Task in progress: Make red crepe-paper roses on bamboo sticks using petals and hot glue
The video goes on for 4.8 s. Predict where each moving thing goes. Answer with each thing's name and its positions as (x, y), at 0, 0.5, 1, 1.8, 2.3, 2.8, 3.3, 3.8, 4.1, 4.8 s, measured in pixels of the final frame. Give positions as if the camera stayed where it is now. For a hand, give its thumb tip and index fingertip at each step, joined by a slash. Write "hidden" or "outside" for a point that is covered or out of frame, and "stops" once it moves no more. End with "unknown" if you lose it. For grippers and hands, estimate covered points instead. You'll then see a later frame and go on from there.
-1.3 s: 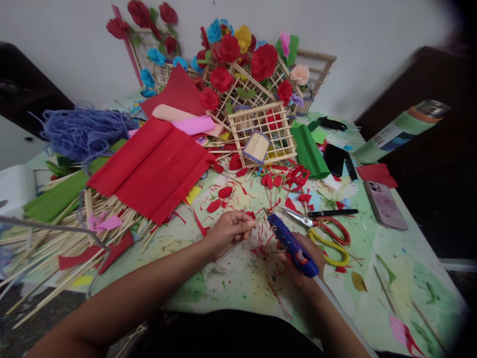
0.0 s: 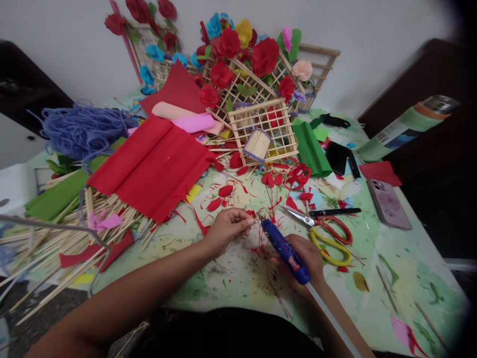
blue hot glue gun: (285, 252) (283, 249) (285, 248) (288, 254) (283, 249) (280, 255) (279, 253) (279, 248) (291, 242) (291, 242)
right hand: (275, 256)/(281, 255) (275, 255)/(278, 254) (274, 254)/(279, 257) (276, 256)/(279, 251) (276, 249)/(280, 248) (275, 252)/(275, 249) (279, 249)/(277, 245) (280, 247)/(278, 243) (287, 242)/(288, 240) (285, 241)/(286, 240)

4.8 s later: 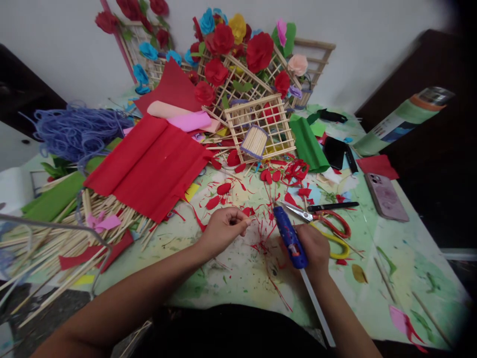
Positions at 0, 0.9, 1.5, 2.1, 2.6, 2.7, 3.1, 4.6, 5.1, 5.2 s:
blue hot glue gun: (290, 237) (276, 242) (279, 234) (328, 212) stops
thin bamboo stick: (250, 220) (251, 219) (249, 219) (244, 210) (243, 207) (243, 205) (244, 206) (255, 216) stops
thin red crepe-paper strip: hidden hidden hidden hidden (260, 226) (259, 226) (261, 224) (260, 215) stops
left hand: (252, 221)/(248, 225) (249, 221)/(245, 228) (247, 224)/(243, 231) (247, 210)/(242, 213) (246, 206)/(242, 210) (246, 207)/(242, 210) (246, 208)/(242, 211) (255, 219)/(251, 220) stops
right hand: (284, 236)/(285, 236) (276, 241)/(275, 240) (280, 237)/(281, 237) (326, 221)/(337, 207) (265, 225)/(267, 234) (261, 225)/(265, 231) (266, 223)/(265, 228) (261, 213)/(261, 212) stops

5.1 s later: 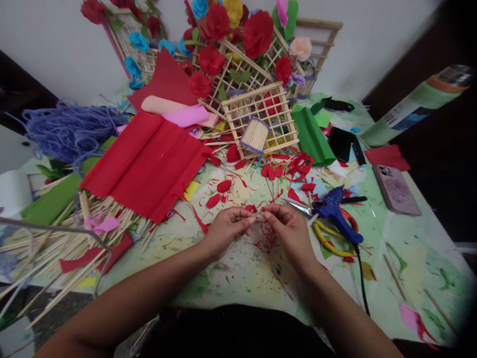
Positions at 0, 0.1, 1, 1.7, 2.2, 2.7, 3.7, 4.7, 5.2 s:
thin bamboo stick: (257, 215) (258, 215) (257, 217) (258, 221) (258, 220) (258, 223) (287, 179) (275, 177) (270, 181)
thin red crepe-paper strip: (262, 215) (261, 215) (260, 217) (261, 222) (260, 222) (260, 226) (288, 192) (277, 191) (272, 195)
left hand: (258, 218)/(254, 219) (258, 219)/(255, 218) (256, 220)/(255, 219) (260, 227)/(259, 228) (255, 226)/(257, 226) (257, 227)/(258, 226) (284, 187)/(276, 153) (286, 182)/(265, 151) (274, 179)/(266, 148)
right hand: (263, 213)/(263, 210) (263, 213)/(262, 210) (263, 211)/(262, 213) (264, 214)/(261, 215) (262, 216)/(260, 216) (263, 216)/(260, 219) (331, 135)/(288, 154) (281, 172)/(295, 150) (270, 184)/(278, 165)

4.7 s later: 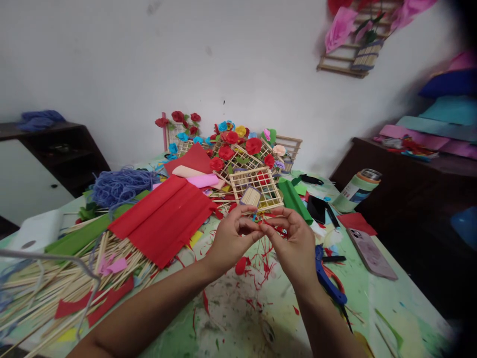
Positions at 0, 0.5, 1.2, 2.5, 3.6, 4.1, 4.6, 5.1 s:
thin bamboo stick: (261, 228) (258, 230) (251, 226) (254, 224) (253, 229) (251, 227) (254, 230) (254, 228)
thin red crepe-paper strip: (262, 237) (260, 240) (253, 234) (253, 233) (253, 234) (251, 233) (255, 234) (257, 234)
left hand: (267, 231)/(255, 211) (260, 229)/(256, 210) (253, 225)/(255, 206) (256, 220)/(257, 210) (254, 225)/(260, 211) (251, 222)/(258, 214) (256, 227)/(260, 212) (254, 226)/(259, 214)
right hand: (264, 224)/(271, 213) (258, 232)/(263, 221) (258, 232)/(254, 224) (258, 238)/(253, 218) (256, 236)/(253, 219) (254, 235)/(252, 219) (256, 233)/(255, 219) (262, 230)/(260, 216)

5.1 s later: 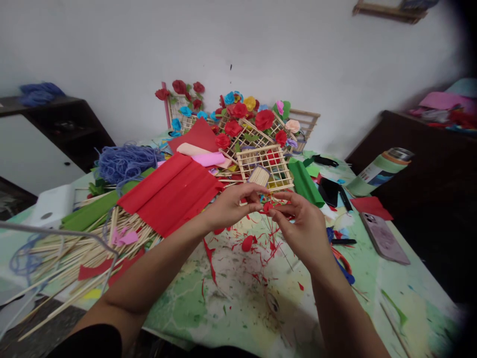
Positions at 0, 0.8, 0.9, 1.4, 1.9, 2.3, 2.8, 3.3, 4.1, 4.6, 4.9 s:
thin bamboo stick: (265, 208) (263, 208) (263, 210) (262, 215) (256, 209) (257, 213) (257, 211) (259, 208) (263, 209) (254, 208) (232, 212)
thin red crepe-paper strip: (268, 214) (276, 203) (271, 208) (266, 218) (262, 214) (257, 217) (255, 217) (258, 214) (263, 213) hidden hidden
left hand: (265, 206)/(270, 194) (262, 208)/(270, 198) (264, 211)/(273, 200) (262, 213)/(270, 203) (256, 205)/(263, 195) (261, 212)/(268, 202) (260, 208)/(265, 196) (263, 205)/(264, 192) (266, 208)/(265, 185) (253, 206)/(252, 185) (235, 212)/(233, 194)
right hand: (273, 210)/(271, 196) (301, 193)/(298, 206) (280, 198)/(274, 212) (273, 220)/(283, 234) (310, 204)/(310, 209) (258, 215)/(262, 228) (257, 220)/(256, 227) (259, 219)/(258, 227) (264, 211)/(262, 222) (264, 221)/(264, 231) (262, 256)/(258, 258)

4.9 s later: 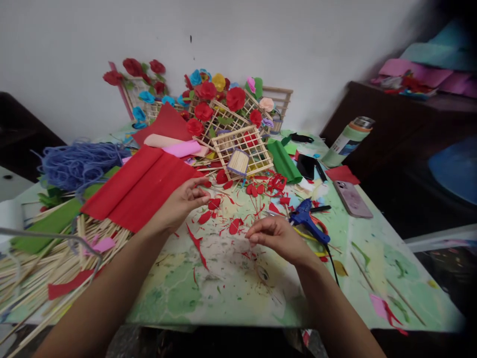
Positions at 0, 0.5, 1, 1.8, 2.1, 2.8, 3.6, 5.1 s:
blue hot glue gun: (308, 220) (308, 220) (308, 220) (304, 214) (294, 220) (259, 241) stops
thin bamboo stick: (211, 199) (235, 228) (225, 217) (226, 219) (227, 220) (230, 226) stops
left hand: (213, 197)/(210, 180) (237, 227)/(237, 210) (225, 215)/(224, 199) (225, 217)/(223, 202) (226, 219)/(224, 204) stops
right hand: (246, 234)/(243, 237) (232, 234)/(237, 245) (242, 237)/(253, 254) (305, 224)/(308, 219) unknown

